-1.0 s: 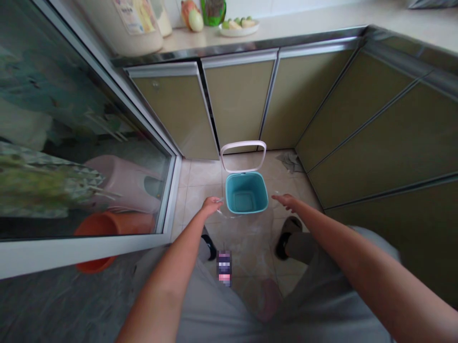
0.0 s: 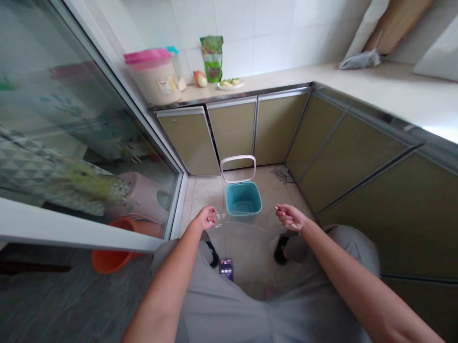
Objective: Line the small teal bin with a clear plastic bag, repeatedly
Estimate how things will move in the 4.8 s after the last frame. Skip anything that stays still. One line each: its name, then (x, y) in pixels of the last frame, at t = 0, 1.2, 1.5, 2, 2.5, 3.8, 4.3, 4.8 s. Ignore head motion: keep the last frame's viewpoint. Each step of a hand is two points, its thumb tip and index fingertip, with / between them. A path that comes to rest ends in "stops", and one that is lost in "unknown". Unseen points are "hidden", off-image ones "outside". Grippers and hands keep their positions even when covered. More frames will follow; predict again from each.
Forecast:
clear plastic bag: (248, 240) (254, 264) (250, 215) (241, 175) (247, 179) (249, 196) (246, 195) (247, 199)
right hand: (276, 206)/(277, 208) (282, 248)/(290, 251) (285, 190)/(284, 190) (279, 152)/(274, 145) unknown

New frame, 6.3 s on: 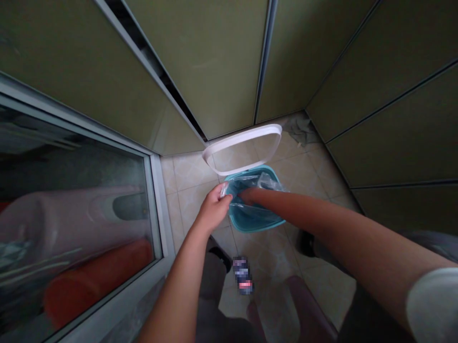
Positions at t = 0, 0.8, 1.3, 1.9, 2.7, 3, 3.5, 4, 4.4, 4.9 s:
clear plastic bag: (252, 195) (258, 213) (256, 210) (258, 209) (257, 205) (256, 202) (259, 207) (256, 203) stops
left hand: (231, 195)/(231, 182) (209, 209)/(204, 190) (236, 223)/(242, 220) (230, 227)/(232, 225) (232, 240)/(234, 242) (228, 233)/(231, 230) (224, 206)/(214, 195) (218, 194)/(219, 195) (218, 183)/(218, 185) (221, 182)/(221, 182)
right hand: (241, 203)/(238, 198) (299, 190)/(298, 177) (285, 214)/(269, 208) (296, 218)/(293, 215) (299, 221)/(295, 221) (290, 209)/(285, 206) (292, 191)/(290, 178) (280, 175)/(279, 178) (271, 167)/(274, 172) (270, 169)/(272, 175)

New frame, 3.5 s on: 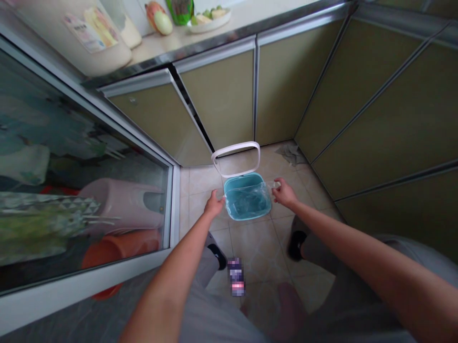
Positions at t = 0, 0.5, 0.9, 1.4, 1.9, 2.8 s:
white hinged rim of the teal bin: (236, 160) (236, 160) (236, 160) (236, 160) (236, 159) (247, 197)
left hand: (224, 198)/(218, 191) (221, 191)/(222, 193) (222, 184)/(222, 186) (224, 183)/(224, 184) (212, 162)/(213, 165) (231, 211)/(228, 203)
right hand: (273, 189)/(273, 181) (267, 179)/(267, 182) (262, 175)/(265, 179) (262, 177)/(263, 181) (265, 153)/(260, 150) (272, 201)/(267, 199)

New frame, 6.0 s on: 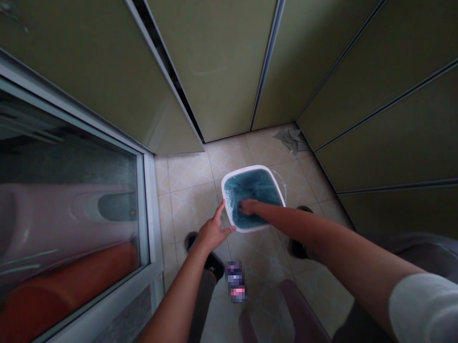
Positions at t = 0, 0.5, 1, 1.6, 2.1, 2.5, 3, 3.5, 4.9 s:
white hinged rim of the teal bin: (253, 198) (253, 198) (253, 198) (253, 198) (253, 198) (253, 198) (253, 198) (253, 198) (241, 149)
left hand: (234, 226)/(221, 202) (235, 225)/(222, 202) (235, 227)/(222, 201) (244, 250)/(241, 238) (253, 255)/(236, 216) unknown

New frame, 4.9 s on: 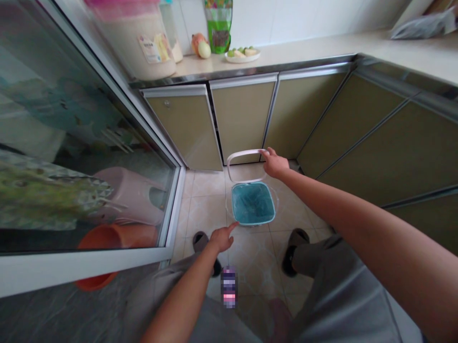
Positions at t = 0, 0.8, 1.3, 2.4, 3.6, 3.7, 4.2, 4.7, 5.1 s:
clear plastic bag: (253, 204) (253, 204) (253, 204) (260, 215) (299, 313) (293, 306) (263, 276) (258, 254) (258, 245)
left hand: (232, 238)/(238, 222) (229, 214)/(229, 209) (227, 204)/(226, 207) (222, 202)/(219, 208) (210, 300)/(206, 298) (215, 283)/(212, 284) (229, 232)/(227, 232) (226, 221)/(222, 222) (225, 216)/(220, 210)
right hand: (266, 163)/(260, 151) (275, 169)/(274, 155) (277, 201)/(274, 203) (297, 193)/(302, 203) (413, 330)/(398, 335) (384, 306)/(381, 318) (304, 236)/(311, 241) (292, 219)/(295, 221) (294, 218)/(298, 219)

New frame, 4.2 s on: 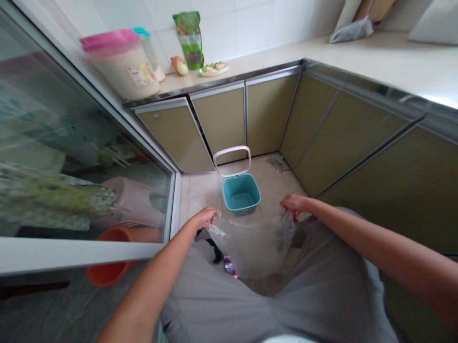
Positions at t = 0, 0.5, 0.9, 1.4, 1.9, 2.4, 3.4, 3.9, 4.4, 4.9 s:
clear plastic bag: (250, 243) (248, 230) (247, 223) (246, 218) (246, 219) (248, 221) (249, 225) stops
white hinged rim of the teal bin: (233, 161) (233, 161) (233, 161) (233, 161) (233, 162) (240, 187) (241, 192) stops
left hand: (220, 214)/(218, 215) (219, 209)/(216, 210) (217, 205)/(213, 201) (220, 202)/(213, 196) (218, 203)/(213, 195) (221, 206)/(219, 196) (217, 204)/(217, 197) (238, 226)/(238, 227) (233, 228)/(229, 232) (205, 195)/(203, 212)
right hand: (280, 207)/(284, 209) (272, 198)/(274, 198) (274, 197)/(277, 197) (263, 180)/(268, 173) (248, 154)/(244, 149) (260, 196)/(259, 196) (273, 206)/(269, 203) (272, 217)/(273, 220) (274, 214)/(279, 219) (283, 176)/(292, 190)

